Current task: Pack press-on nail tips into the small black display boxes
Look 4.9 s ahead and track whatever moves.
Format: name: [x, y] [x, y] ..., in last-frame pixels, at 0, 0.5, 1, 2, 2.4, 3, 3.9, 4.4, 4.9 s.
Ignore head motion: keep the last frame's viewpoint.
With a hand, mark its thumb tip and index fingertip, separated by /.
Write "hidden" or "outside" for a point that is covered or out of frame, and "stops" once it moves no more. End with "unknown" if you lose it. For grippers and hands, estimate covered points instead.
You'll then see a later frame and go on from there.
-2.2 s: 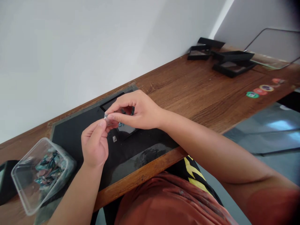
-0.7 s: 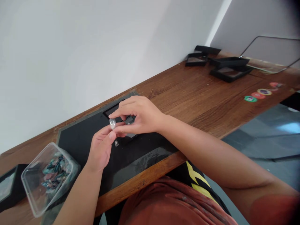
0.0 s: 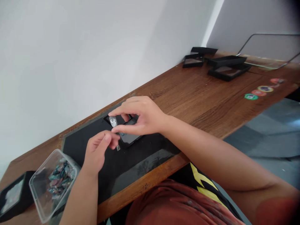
clear nail tip with silver ornament: [113, 121] [133, 129] [130, 130] [133, 128] [132, 129] [132, 128] [133, 130] [131, 129] [130, 127]
wide translucent decorated nail tip: [118, 148] [118, 148] [118, 148] [116, 145] [119, 142] [118, 140] [122, 141] stops
left hand: [113, 135]/[119, 142] [126, 149]/[106, 155] [123, 150]/[116, 148] [121, 147]/[116, 147] [122, 148]/[117, 144] [123, 147]/[119, 143] [123, 150]/[122, 143] [123, 149]/[122, 142] [122, 148]/[119, 141]
right hand: [113, 131]/[112, 119] [134, 135]/[134, 129] [132, 134]/[131, 127] [137, 130]/[134, 126] [135, 130]/[134, 127] [138, 129]/[134, 124] [133, 132]/[132, 132] [130, 130]/[131, 130] [131, 131]/[130, 128]

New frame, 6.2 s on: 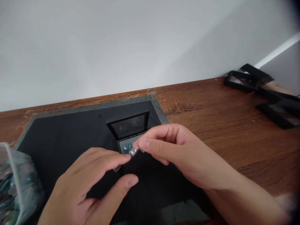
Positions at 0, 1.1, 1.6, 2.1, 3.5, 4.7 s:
wide translucent decorated nail tip: [117, 168] [117, 168] [117, 168] [117, 168] [124, 172] [129, 197]
narrow translucent nail tip: [134, 151] [123, 164] [129, 167] [136, 147] hidden hidden
left hand: [127, 172]/[128, 159] [119, 154]/[118, 171] [124, 159]/[124, 172] [117, 181]/[113, 159] [125, 163]/[123, 182] unknown
right hand: [136, 141]/[133, 154] [125, 185]/[127, 160] [129, 178]/[125, 163] [140, 152]/[137, 146] [132, 173]/[124, 169] [131, 203]/[120, 201]

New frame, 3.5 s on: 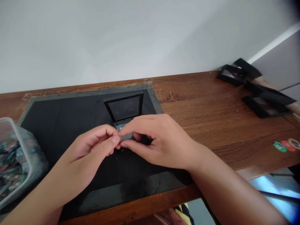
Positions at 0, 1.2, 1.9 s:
wide translucent decorated nail tip: [119, 141] [123, 156] [140, 124]
right hand: [125, 142]/[119, 140] [124, 160]/[115, 159] [139, 127]/[139, 123]

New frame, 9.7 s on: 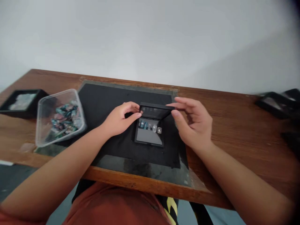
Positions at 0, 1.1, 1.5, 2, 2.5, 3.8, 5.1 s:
small black hinged display box: [151, 124] [153, 130] stops
left hand: [141, 114]/[140, 112] [148, 136]/[144, 116] [147, 133]/[145, 115] [149, 133]/[143, 117] [145, 128]/[144, 116] [143, 131]/[144, 115] [143, 139]/[143, 113]
right hand: [171, 112]/[174, 99] [173, 112]/[173, 102] [174, 112]/[172, 103] [173, 113]/[172, 104] [174, 113]/[171, 105] [174, 113]/[172, 104] [174, 113]/[174, 103]

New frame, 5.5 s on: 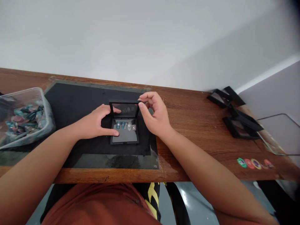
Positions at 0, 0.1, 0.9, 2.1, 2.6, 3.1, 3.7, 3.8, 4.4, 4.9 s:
shiny silvery nail tip: hidden hidden hidden hidden hidden hidden [118, 118] [114, 114] [123, 133] [123, 132]
left hand: [119, 133]/[120, 112] [119, 133]/[120, 112] [120, 133]/[120, 112] [41, 119]/[40, 109] [45, 121]/[44, 116] unknown
right hand: [140, 104]/[141, 99] [140, 103]/[141, 99] [146, 100]/[150, 109] [158, 106]/[151, 104] [154, 103]/[145, 103] [153, 100]/[145, 103] [149, 108]/[146, 103] [141, 117]/[138, 110] [121, 138]/[121, 125] [123, 134]/[122, 127]

